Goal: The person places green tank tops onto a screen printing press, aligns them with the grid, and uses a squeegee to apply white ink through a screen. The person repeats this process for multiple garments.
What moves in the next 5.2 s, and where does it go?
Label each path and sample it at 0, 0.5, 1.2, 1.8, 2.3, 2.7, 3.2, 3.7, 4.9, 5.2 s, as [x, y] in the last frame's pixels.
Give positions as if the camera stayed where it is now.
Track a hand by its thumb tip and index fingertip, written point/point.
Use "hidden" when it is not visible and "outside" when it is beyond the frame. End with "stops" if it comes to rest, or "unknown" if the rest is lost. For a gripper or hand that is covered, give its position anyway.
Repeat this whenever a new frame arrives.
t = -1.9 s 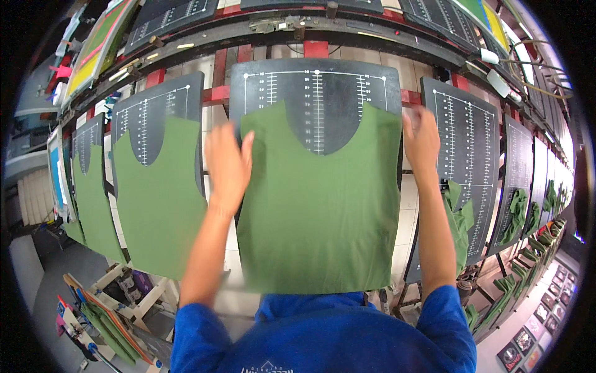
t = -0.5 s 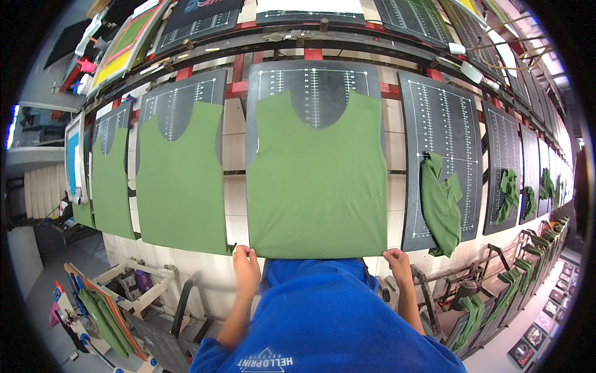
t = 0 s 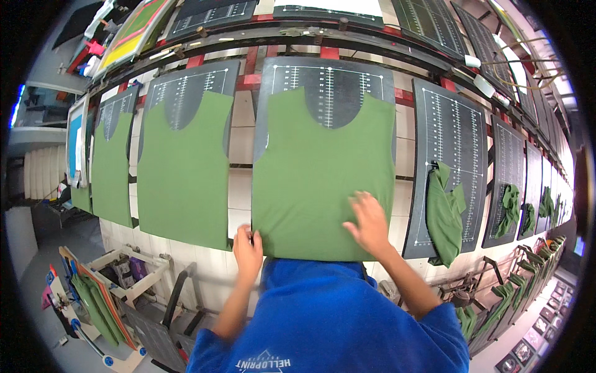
green sleeveless shirt panel: [445, 213] [445, 213] [445, 213] [445, 213] [445, 213] [439, 214] [478, 235] [541, 240] [506, 183] [457, 179]
left hand: [256, 233]/[249, 226] [260, 172]/[254, 169] [277, 210]/[264, 193] [320, 174]/[308, 151] [388, 279]/[396, 270] [445, 199]/[447, 195] [499, 214]/[500, 208] unknown
right hand: [347, 222]/[354, 199] [291, 252]/[273, 225] [328, 202]/[322, 168] [337, 268]/[330, 243] [432, 246]/[434, 241] [450, 212]/[452, 208] [477, 233]/[476, 226] [556, 236]/[559, 230] [514, 214]/[520, 205] [477, 222]/[477, 216]

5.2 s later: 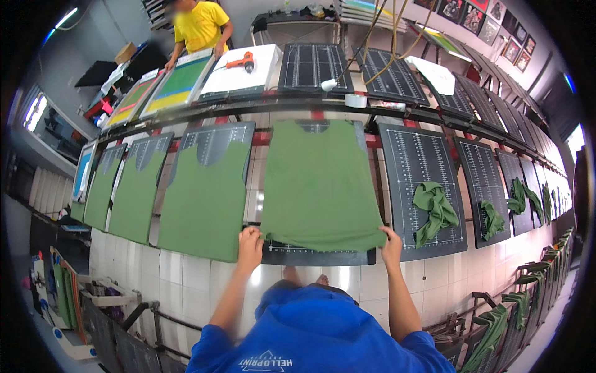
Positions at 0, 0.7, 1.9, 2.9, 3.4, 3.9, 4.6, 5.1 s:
green sleeveless shirt panel: [319, 189] [320, 215] [316, 201] [318, 219] [316, 209] [314, 204] [315, 207] [315, 202]
left hand: [259, 242]/[260, 236] [280, 245]/[276, 247] [291, 145]/[288, 144] [264, 276]/[260, 271] [261, 264]/[253, 256] [269, 205]/[265, 206] [267, 206]/[265, 201] [279, 216]/[272, 206]
right hand: [383, 235]/[380, 229] [376, 235]/[377, 232] [350, 145]/[352, 144] [377, 272]/[377, 276] [344, 234]/[346, 217] [309, 248]/[303, 223] [287, 172]/[289, 147] [312, 243]/[303, 218]

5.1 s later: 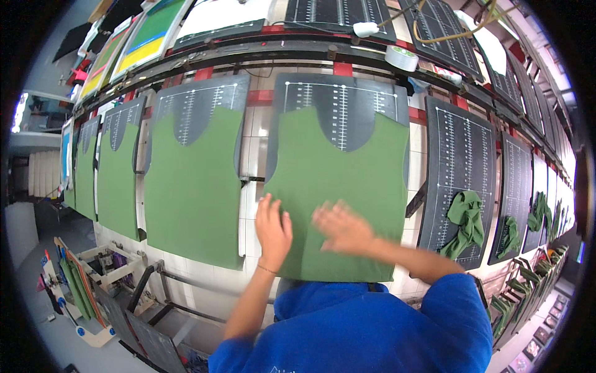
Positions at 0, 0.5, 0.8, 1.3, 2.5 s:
left hand: [288, 214]/[279, 201] [329, 130]/[312, 107] [359, 187]/[345, 160] [354, 243]/[342, 219] [305, 243]/[293, 217]
right hand: [325, 245]/[317, 212] [348, 279]/[343, 252] [364, 230]/[372, 199] [369, 193]/[380, 165] [396, 277]/[413, 278]

